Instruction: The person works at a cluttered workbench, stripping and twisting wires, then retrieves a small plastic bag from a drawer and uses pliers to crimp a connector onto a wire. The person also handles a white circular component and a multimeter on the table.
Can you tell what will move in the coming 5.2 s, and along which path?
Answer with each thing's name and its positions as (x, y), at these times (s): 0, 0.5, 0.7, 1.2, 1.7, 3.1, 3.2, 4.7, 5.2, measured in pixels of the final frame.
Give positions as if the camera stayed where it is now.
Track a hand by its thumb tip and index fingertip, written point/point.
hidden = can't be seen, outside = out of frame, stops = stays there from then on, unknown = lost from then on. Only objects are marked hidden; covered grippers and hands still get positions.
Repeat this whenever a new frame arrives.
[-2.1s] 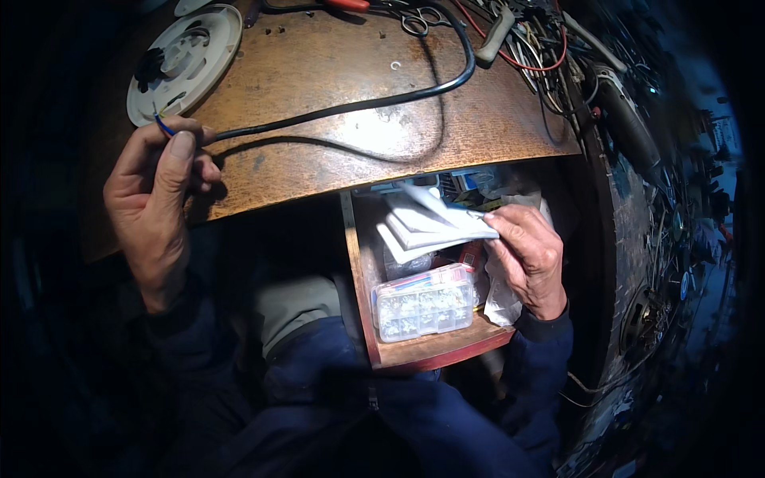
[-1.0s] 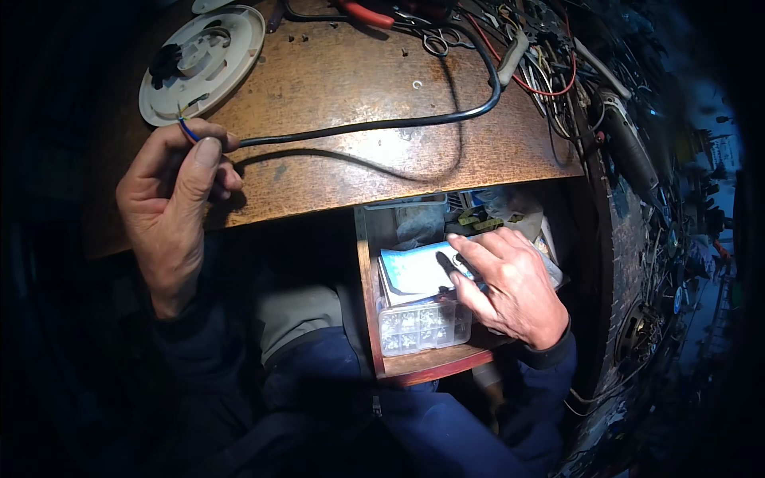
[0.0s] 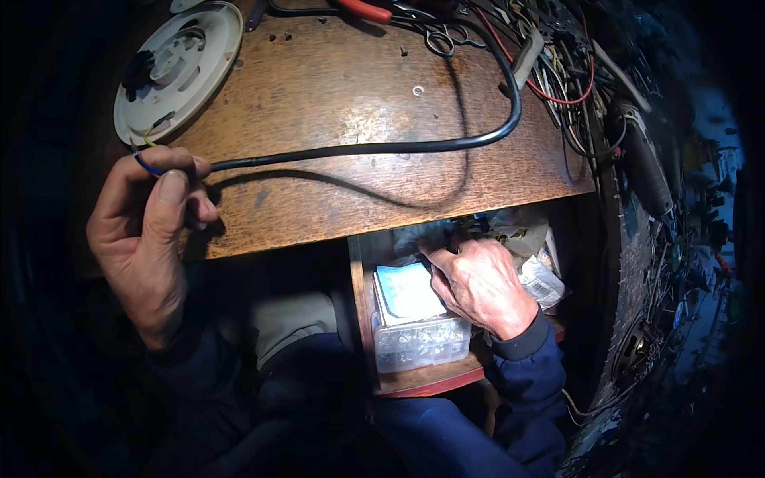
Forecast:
black power cord: (382, 148) (391, 148) (384, 141) (362, 143) (367, 144) (350, 72) (344, 73) outside (250, 9)
wooden drawer: (454, 313) (454, 313) (454, 313) (454, 313) (454, 313) (442, 286) (442, 285) hidden hidden
small clear plastic bag of connectors: (414, 241) (414, 241) (414, 241) (411, 239) (436, 255) (341, 105) (341, 105) (331, 107) (283, 80)
left hand: (172, 173)/(181, 155) (169, 174)/(181, 156) (171, 168)/(180, 139) (194, 157)/(204, 131) (201, 157)/(216, 132) (127, 157)/(153, 134) (128, 157)/(154, 136) outside (198, 12)/outside
right hand: (440, 274)/(435, 251) (439, 267)/(449, 257) (439, 254)/(455, 246) (434, 242)/(448, 239) (448, 238)/(453, 238) (480, 353)/(489, 348) (481, 350)/(491, 345) (377, 153)/(378, 109) (270, 60)/(295, 53)

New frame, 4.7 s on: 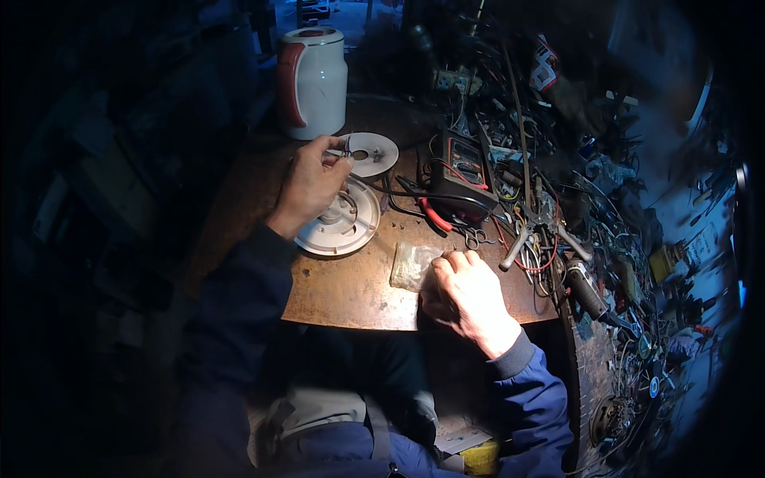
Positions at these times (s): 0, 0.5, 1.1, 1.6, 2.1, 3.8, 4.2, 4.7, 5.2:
black power cord: (418, 195) (393, 208) (420, 202) stops
small clear plastic bag of connectors: (415, 268) (399, 249) (400, 228) (385, 241) (385, 232) (388, 233) (388, 241) stops
left hand: (352, 163)/(348, 148) (355, 187)/(344, 149) (381, 236)/(384, 225) (376, 204)/(375, 211) (390, 215)/(386, 226) (388, 213)/(382, 220) (392, 222)/(391, 219) (367, 238)/(361, 227) (373, 244)/(369, 224)
right hand: (436, 295)/(441, 274) (404, 242)/(413, 241) (414, 209)/(405, 206) (403, 226)/(403, 231) (409, 221)/(390, 217) (396, 240)/(393, 228) (401, 243)/(401, 241) (399, 245)/(391, 240) (399, 245)/(390, 235)

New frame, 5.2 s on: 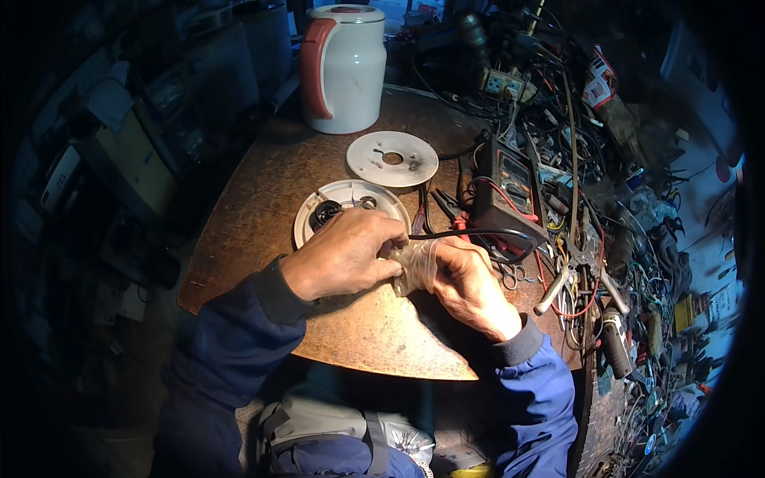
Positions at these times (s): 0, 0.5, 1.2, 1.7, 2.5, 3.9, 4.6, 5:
black power cord: (460, 232) (460, 232) (460, 232) (460, 232) (460, 232) (454, 232) (454, 247) (443, 245)
small clear plastic bag of connectors: (415, 266) (419, 265) (420, 265) (415, 275) (413, 276) (423, 313) stops
left hand: (397, 270)/(395, 245) (398, 271)/(395, 250) (397, 269)/(385, 252) (395, 265)/(399, 254) (397, 271)/(394, 259) (377, 213)/(373, 206) (361, 233)/(346, 223) (347, 222)/(332, 215)
right hand: (428, 273)/(418, 260) (424, 267)/(416, 252) (435, 266)/(428, 261) (424, 276)/(421, 258) (419, 287)/(424, 268) (485, 227)/(480, 224) (473, 232)/(470, 231) (445, 242)/(442, 238)

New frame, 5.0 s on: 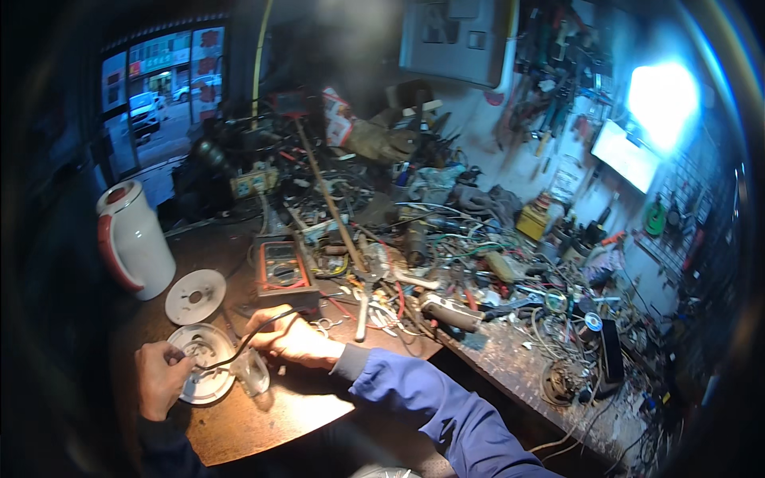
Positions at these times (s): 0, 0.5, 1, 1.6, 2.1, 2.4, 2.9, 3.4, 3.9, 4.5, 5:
black power cord: (245, 343) (237, 345) (228, 346) (295, 317) (238, 347) stops
small brass connector: hidden hidden (203, 314) (221, 325) (218, 326) (220, 327) (218, 330) (217, 330) (218, 330) (219, 330) hidden
left hand: (187, 361)/(177, 361) (167, 328)/(167, 324) (199, 338)/(196, 333) (216, 331)/(221, 326) (209, 331)/(216, 328) (213, 335)/(219, 335) (213, 337)/(218, 338) (212, 336)/(219, 338) (213, 338)/(218, 336) (212, 337)/(219, 332) (208, 339)/(212, 335)
right hand: (248, 339)/(247, 337) (277, 391)/(266, 376) (209, 312)/(200, 306) (223, 321)/(217, 318) (223, 321)/(218, 319) (223, 320)/(219, 318) (222, 325)/(218, 321) (223, 325)/(216, 322) (223, 327)/(217, 322) (224, 326)/(216, 322) (223, 305)/(223, 282)

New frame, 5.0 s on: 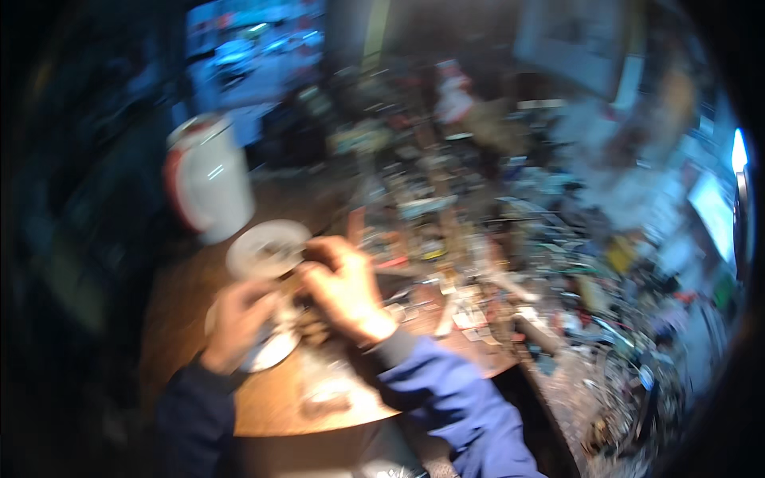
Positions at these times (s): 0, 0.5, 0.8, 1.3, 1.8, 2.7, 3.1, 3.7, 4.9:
black power cord: (310, 319) (307, 319) (332, 323) (334, 332) (338, 336) (332, 314) (291, 313) (317, 317) (283, 315)
green-handled crimping pliers: hidden (677, 154) (677, 154) (667, 143) (644, 140) (269, 175) (319, 222) (330, 235) (279, 278)
left hand: (274, 299)/(279, 295) (256, 290)/(259, 294) (252, 297)/(251, 298) (255, 295)/(260, 294) (263, 302)/(264, 304) (274, 280)/(280, 277) (260, 279)/(263, 277) (264, 281)/(268, 277) (276, 294)/(277, 284)
right hand: (303, 266)/(307, 241) (495, 193)/(490, 180) (634, 177)/(630, 182) (662, 148)/(660, 151) (680, 137)/(674, 134) (397, 195)/(396, 175) (333, 252)/(328, 248) (326, 275)/(337, 265) (306, 300)/(298, 306)

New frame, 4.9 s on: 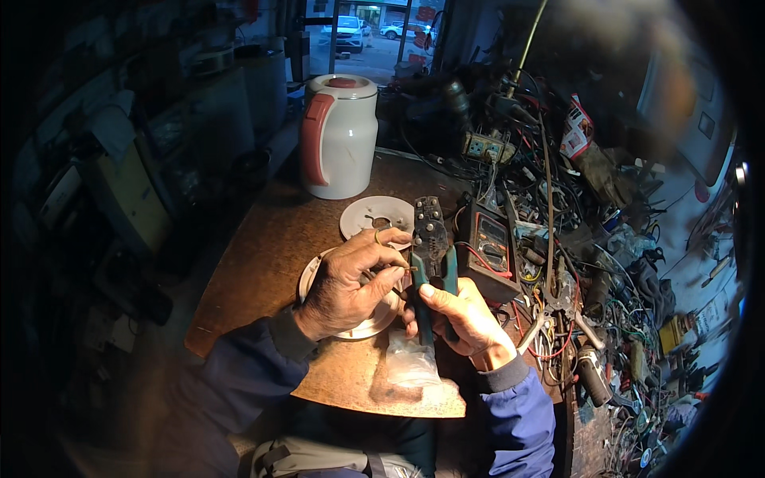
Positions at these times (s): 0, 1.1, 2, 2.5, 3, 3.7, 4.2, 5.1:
black power cord: (400, 295) (392, 298) (398, 297) (396, 297) (427, 300) (436, 298) stops
small brass connector: (411, 269) (410, 263) (384, 234) (382, 237) hidden hidden hidden hidden
green-handled crimping pliers: (434, 261) (430, 263) (426, 276) (417, 281) (544, 283) (547, 286) (544, 291) (544, 291)
left hand: (400, 273)/(406, 264) (401, 268)/(404, 263) (375, 243)/(379, 235) (376, 245)/(377, 237) (370, 232)/(374, 227) (370, 229)/(375, 225) (368, 230)/(374, 229) (380, 236)/(383, 235)
right hand: (426, 288)/(410, 291) (421, 293)/(403, 290) (430, 313)/(446, 264) (424, 316)/(444, 269) (536, 293)/(568, 277) (555, 295)/(567, 279) (540, 362)/(557, 359) (583, 318)/(598, 317)

